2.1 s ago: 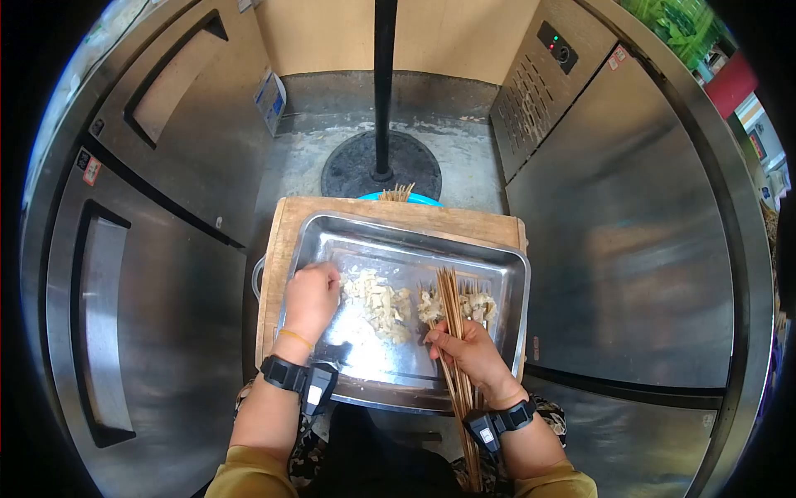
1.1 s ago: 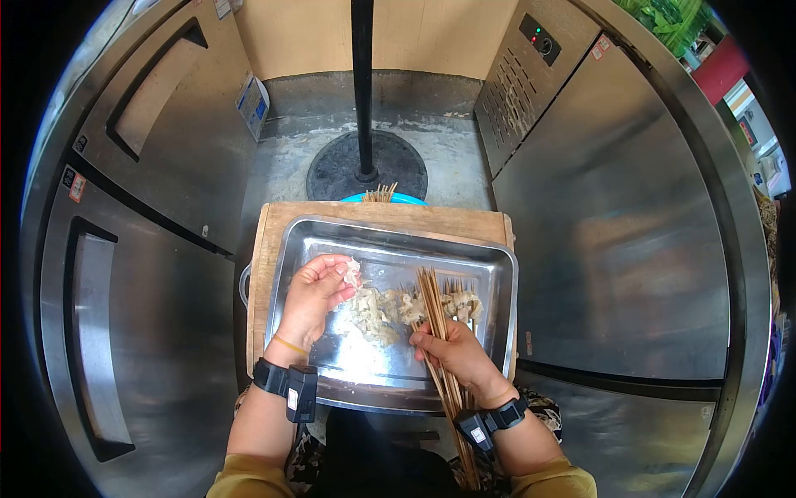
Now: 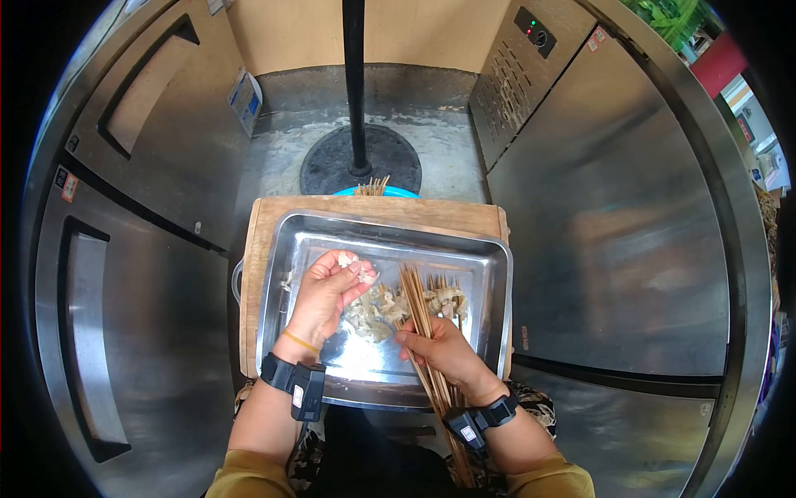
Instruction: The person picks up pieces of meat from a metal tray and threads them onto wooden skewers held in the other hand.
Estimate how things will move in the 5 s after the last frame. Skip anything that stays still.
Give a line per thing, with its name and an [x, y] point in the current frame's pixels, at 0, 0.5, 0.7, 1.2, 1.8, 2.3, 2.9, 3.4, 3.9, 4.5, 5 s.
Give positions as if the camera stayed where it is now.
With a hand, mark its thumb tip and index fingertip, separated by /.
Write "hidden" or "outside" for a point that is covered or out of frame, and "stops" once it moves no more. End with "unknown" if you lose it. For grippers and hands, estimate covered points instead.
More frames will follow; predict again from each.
bundle of wooden skewers: [430, 352] [429, 352] [429, 352] [431, 351] [431, 352] [434, 353] [438, 353] [454, 350] [438, 357] [439, 355] [444, 355]
single wooden skewer: [414, 357] [413, 357] [412, 356] [413, 356] [414, 356] [417, 357] [422, 358] [439, 357] hidden hidden hidden
pale meat piece: [357, 268] [366, 268] [372, 273] [374, 273] [385, 290] [385, 286] [404, 303] [429, 309] hidden hidden hidden
left hand: [357, 264]/[357, 260] [370, 268]/[370, 266] [379, 277]/[378, 274] [377, 273]/[380, 264] [379, 282]/[386, 272] [376, 281]/[383, 269] [401, 299]/[407, 292] [419, 310]/[417, 289] [397, 288]/[405, 284] [395, 289]/[397, 290] [347, 278]/[351, 266]

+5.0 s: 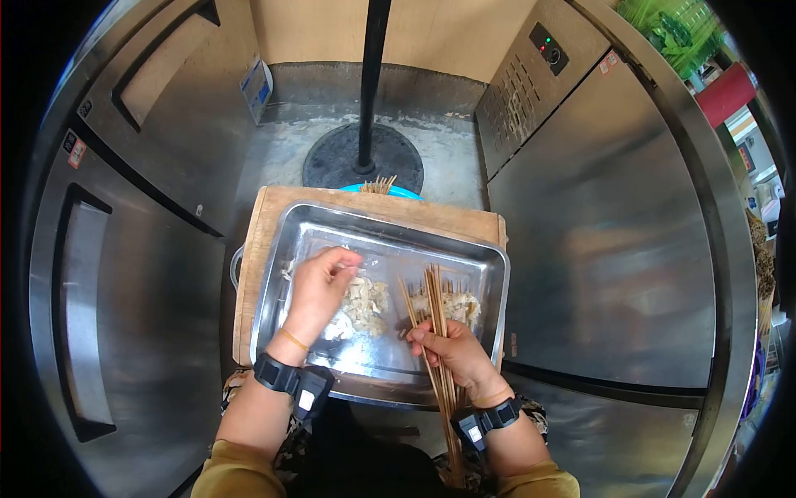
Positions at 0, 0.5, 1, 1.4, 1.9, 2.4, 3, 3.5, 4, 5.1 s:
pale meat piece: hidden hidden hidden hidden [360, 262] [376, 263] [381, 271] [383, 278] [395, 306] [405, 294]
left hand: [352, 272]/[357, 261] [338, 281]/[338, 276] [331, 270]/[323, 269] [337, 296]/[331, 289] [358, 269]/[361, 264] [376, 268]/[379, 261] [378, 278]/[384, 272] [381, 274]/[386, 266] [392, 298]/[397, 298] [323, 270]/[332, 263]

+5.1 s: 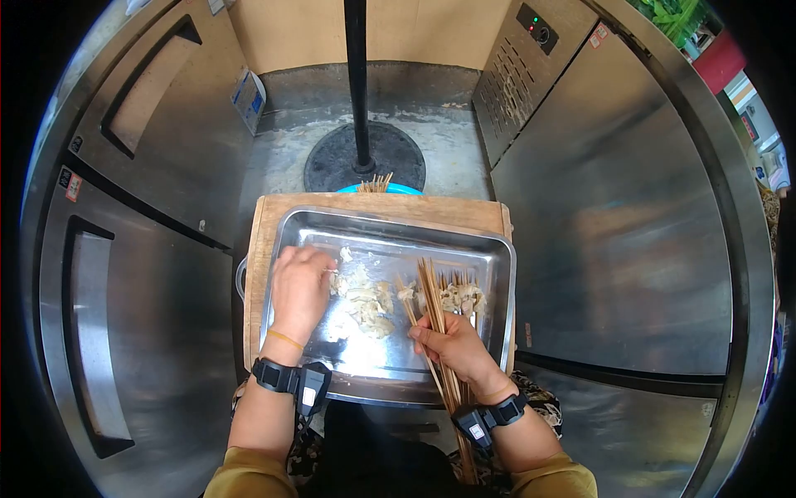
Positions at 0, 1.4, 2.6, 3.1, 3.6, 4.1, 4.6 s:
pale meat piece: hidden hidden [328, 273] [348, 294] [373, 283] [389, 273] [385, 270]
left hand: [322, 274]/[330, 266] [332, 284]/[334, 278] [328, 279]/[323, 278] [349, 298]/[356, 289] [370, 281]/[377, 275] [382, 271]/[391, 264] [380, 272]/[385, 262]

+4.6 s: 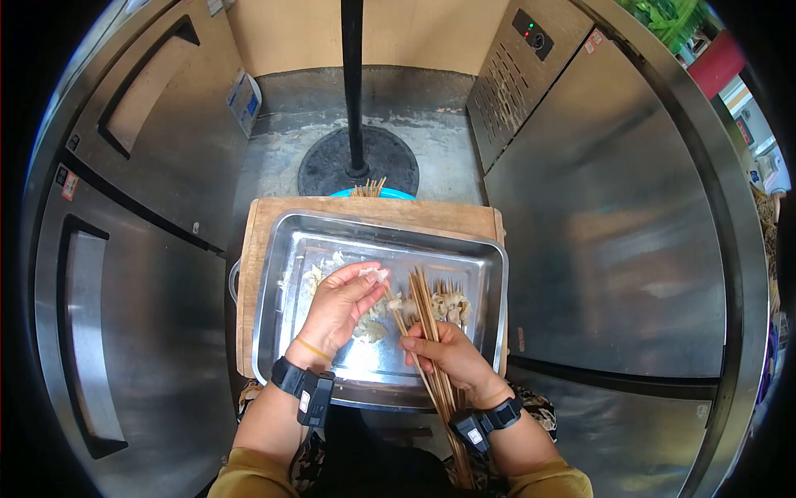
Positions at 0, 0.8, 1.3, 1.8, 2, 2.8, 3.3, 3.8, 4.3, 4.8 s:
pale meat piece: [377, 274] [381, 282] [387, 295] [402, 295] [400, 296] [391, 297] stops
pale meat piece: hidden hidden hidden hidden hidden [347, 264] [372, 272] [373, 277] [371, 275] [377, 280]
left hand: [372, 276]/[378, 266] [378, 279]/[389, 265] [379, 282]/[388, 279] [347, 285]/[352, 271] [348, 308]/[353, 295] [354, 274]/[359, 267] [372, 273]/[381, 269] [372, 278]/[381, 272] [369, 274]/[378, 268] [373, 280]/[382, 272]

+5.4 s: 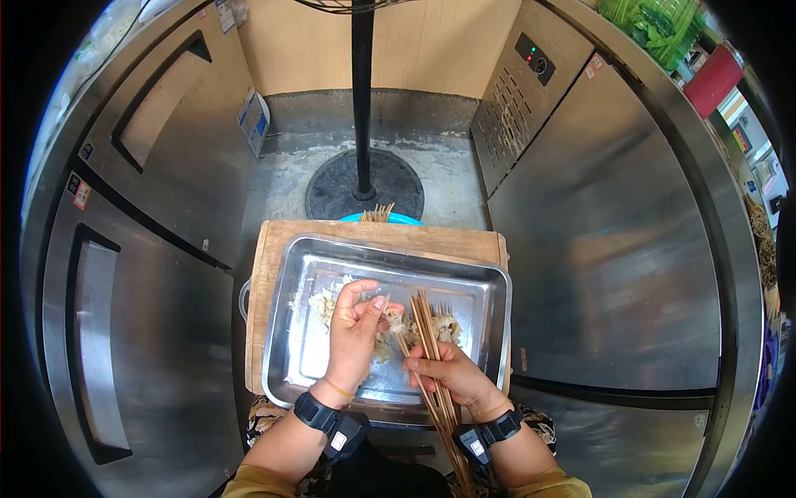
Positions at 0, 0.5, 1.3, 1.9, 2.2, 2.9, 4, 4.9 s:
bundle of wooden skewers: [437, 375] [437, 376] [446, 373] [436, 376] [436, 377] [435, 377] [452, 373] [439, 374]
single wooden skewer: [418, 378] [420, 381] [429, 378] [419, 381] [420, 381] [420, 382] [441, 377] hidden
pale meat piece: [397, 327] [401, 332] [413, 333] [401, 338] [402, 338] [403, 337] hidden hidden
pale meat piece: [396, 322] [400, 327] [413, 328] [400, 333] [401, 333] [402, 332] hidden hidden
pale meat piece: [389, 311] [399, 322] [412, 323] [397, 328] [399, 329] [399, 328] hidden hidden
pale meat piece: hidden hidden hidden [384, 301] [387, 308] [390, 311] [428, 322] hidden
left hand: [380, 298]/[384, 291] [393, 312]/[400, 313] [355, 324]/[355, 316] [378, 302]/[381, 297] [382, 307]/[389, 300] [384, 311]/[392, 303] [418, 327]/[417, 320] [405, 318]/[405, 318]
right hand: [411, 360]/[408, 363] [411, 361]/[410, 364] [419, 355]/[418, 358] [407, 363]/[408, 365] [408, 362]/[409, 365] [407, 362]/[409, 365] [431, 349]/[434, 351] [416, 355]/[407, 352]

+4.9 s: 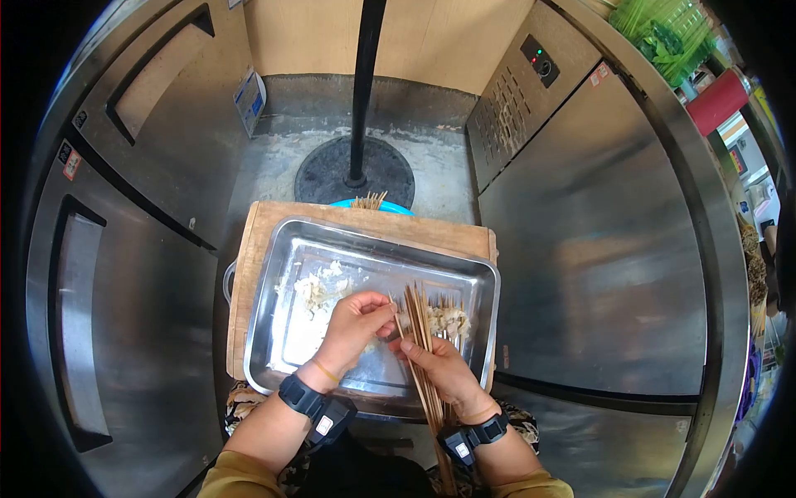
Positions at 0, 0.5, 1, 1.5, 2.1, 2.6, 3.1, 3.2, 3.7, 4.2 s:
pale meat piece: hidden hidden [357, 300] [371, 291] [373, 292] [372, 293] [376, 301] [376, 301] [396, 322] [401, 312]
left hand: [394, 309]/[394, 308] [370, 335]/[376, 324] [357, 308]/[354, 303] [367, 297]/[368, 290] [368, 296]/[370, 293] [367, 293]/[367, 292] [368, 295]/[371, 295] [370, 295]/[375, 293] [380, 314]/[387, 315] [366, 321]/[371, 317]
right hand: [404, 347]/[395, 343] [406, 346]/[403, 352] [401, 348]/[400, 352] [393, 354]/[393, 356] [392, 354]/[394, 355] [391, 356]/[394, 356] [388, 357]/[392, 357] [389, 358]/[393, 358] [396, 354]/[401, 355] [408, 347]/[412, 349]

